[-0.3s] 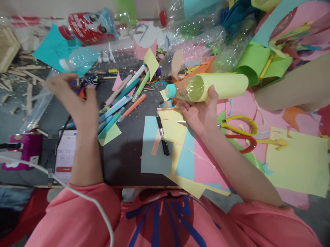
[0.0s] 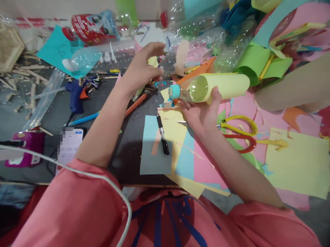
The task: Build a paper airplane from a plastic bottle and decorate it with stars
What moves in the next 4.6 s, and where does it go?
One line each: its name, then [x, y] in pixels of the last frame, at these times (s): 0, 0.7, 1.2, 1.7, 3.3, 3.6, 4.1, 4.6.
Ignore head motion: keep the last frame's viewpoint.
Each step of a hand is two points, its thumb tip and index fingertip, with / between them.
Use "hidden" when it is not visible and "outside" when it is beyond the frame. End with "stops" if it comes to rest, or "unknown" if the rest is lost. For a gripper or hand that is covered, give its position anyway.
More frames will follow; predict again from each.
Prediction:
plastic bottle wrapped in yellow paper: [212, 88] [212, 87] [212, 87] [211, 88] [212, 88] [221, 92] [222, 93] [220, 97]
peach paper propeller cutout: [181, 57] [166, 79] [154, 95] [153, 99] [154, 99] [156, 95] stops
left hand: [158, 76]/[165, 47] [154, 76]/[148, 74] [147, 105]/[150, 106] [149, 108]/[152, 109] [153, 117]/[150, 98] [138, 97]/[159, 93] [140, 102]/[164, 97] [134, 99]/[149, 87]
right hand: [216, 83]/[196, 86] [216, 83]/[195, 87] [211, 83]/[195, 87] [203, 88]/[196, 86] [203, 90]/[190, 90] [188, 103]/[184, 93] [184, 106]/[178, 94] [180, 106]/[174, 99]

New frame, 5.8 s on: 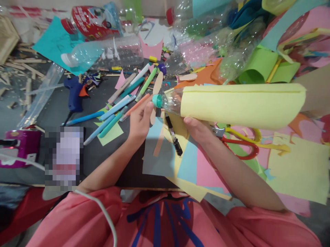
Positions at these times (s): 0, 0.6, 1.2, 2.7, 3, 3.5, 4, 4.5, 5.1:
plastic bottle wrapped in yellow paper: [219, 95] [213, 87] [210, 90] [222, 86] [229, 85] [221, 86] [203, 92] [207, 90] [209, 88]
peach paper propeller cutout: [155, 98] [152, 103] [150, 101] [166, 92] [164, 95] [162, 98] [166, 116] [163, 117] [158, 113]
left hand: [153, 102]/[159, 103] [157, 106]/[148, 89] [166, 118]/[146, 88] [164, 119]/[166, 94] [155, 110]/[164, 97] [161, 110]/[160, 101] [167, 119]/[163, 105] [165, 119]/[160, 107] [163, 122]/[155, 96]

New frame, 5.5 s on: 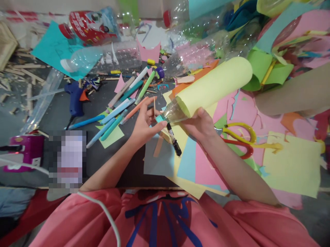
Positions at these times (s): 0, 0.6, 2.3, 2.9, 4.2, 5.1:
plastic bottle wrapped in yellow paper: [204, 91] [204, 90] [147, 118] [142, 113] [151, 121] [157, 116]
peach paper propeller cutout: [156, 117] [159, 124] [165, 164] [159, 159] [155, 165] [160, 159]
black marker pen: [174, 139] [174, 139] hidden hidden [203, 102] hidden
left hand: [167, 124]/[158, 99] [173, 132]/[163, 99] unknown
right hand: [198, 108]/[180, 91] [205, 101]/[182, 91] [156, 158]/[151, 111] [167, 134]/[163, 111] [191, 104]/[184, 102] [185, 89]/[177, 86]

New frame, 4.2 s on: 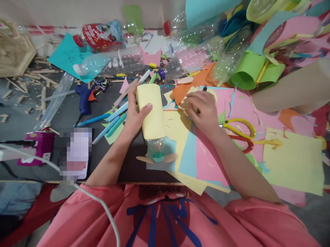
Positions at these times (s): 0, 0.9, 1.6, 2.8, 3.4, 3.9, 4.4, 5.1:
plastic bottle wrapped in yellow paper: [153, 118] [158, 113] [157, 106] [157, 103] [158, 103] [158, 103] [158, 104] [160, 105]
peach paper propeller cutout: [157, 159] [162, 153] [160, 149] [158, 150] stops
peach paper rounded cutout: [185, 80] [184, 78] [169, 116] [168, 121] [167, 126] [168, 126] [169, 119] [172, 122]
left hand: [151, 108]/[142, 83] [163, 115]/[165, 101] [163, 117]/[166, 105] [163, 116]/[163, 113] [168, 119]/[163, 119] [166, 117]/[163, 118] [167, 118]/[161, 120] [170, 122]/[163, 127]
right hand: [190, 102]/[184, 100] [185, 88]/[177, 86] [168, 118]/[172, 102] [169, 120]/[168, 117] [166, 119]/[168, 120] [169, 117]/[176, 123] [170, 117]/[177, 124] [169, 117]/[173, 125]

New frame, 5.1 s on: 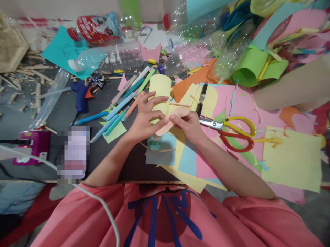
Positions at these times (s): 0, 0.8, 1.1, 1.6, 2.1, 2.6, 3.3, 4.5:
peach paper rounded cutout: [172, 120] [170, 126] [167, 121] [168, 117] [162, 108] [170, 115] [167, 116] [168, 123]
left hand: [169, 121]/[162, 125] [169, 121]/[163, 126] [165, 116]/[162, 119] [165, 117]/[159, 121] [158, 110]/[154, 109] [172, 131]/[171, 113] [156, 115]/[164, 111] [170, 121]/[160, 120]
right hand: [169, 115]/[172, 124] [163, 122]/[173, 129] [164, 122]/[168, 126] [167, 116]/[174, 125] [163, 122]/[168, 127] [166, 131]/[170, 134] [173, 119]/[176, 126] [168, 119]/[168, 118]

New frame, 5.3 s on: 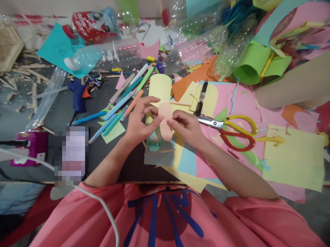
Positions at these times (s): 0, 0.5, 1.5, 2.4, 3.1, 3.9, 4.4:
plastic bottle wrapped in yellow paper: [159, 98] [159, 98] [144, 84] [147, 93] stops
peach paper propeller cutout: [154, 151] [155, 151] [134, 131] [117, 119] stops
peach paper rounded cutout: [166, 121] [168, 121] [175, 109] [176, 112] [168, 114] stops
left hand: [165, 117]/[159, 105] [166, 124]/[163, 100] [146, 101]/[147, 92] [158, 109]/[158, 109] [170, 115]/[162, 116] [172, 115]/[165, 115] [168, 117]/[168, 118]
right hand: [164, 119]/[170, 127] [167, 116]/[173, 126] [171, 109]/[180, 116] [173, 108]/[178, 117] [165, 113]/[173, 118] [166, 114]/[172, 113] [170, 113]/[172, 114]

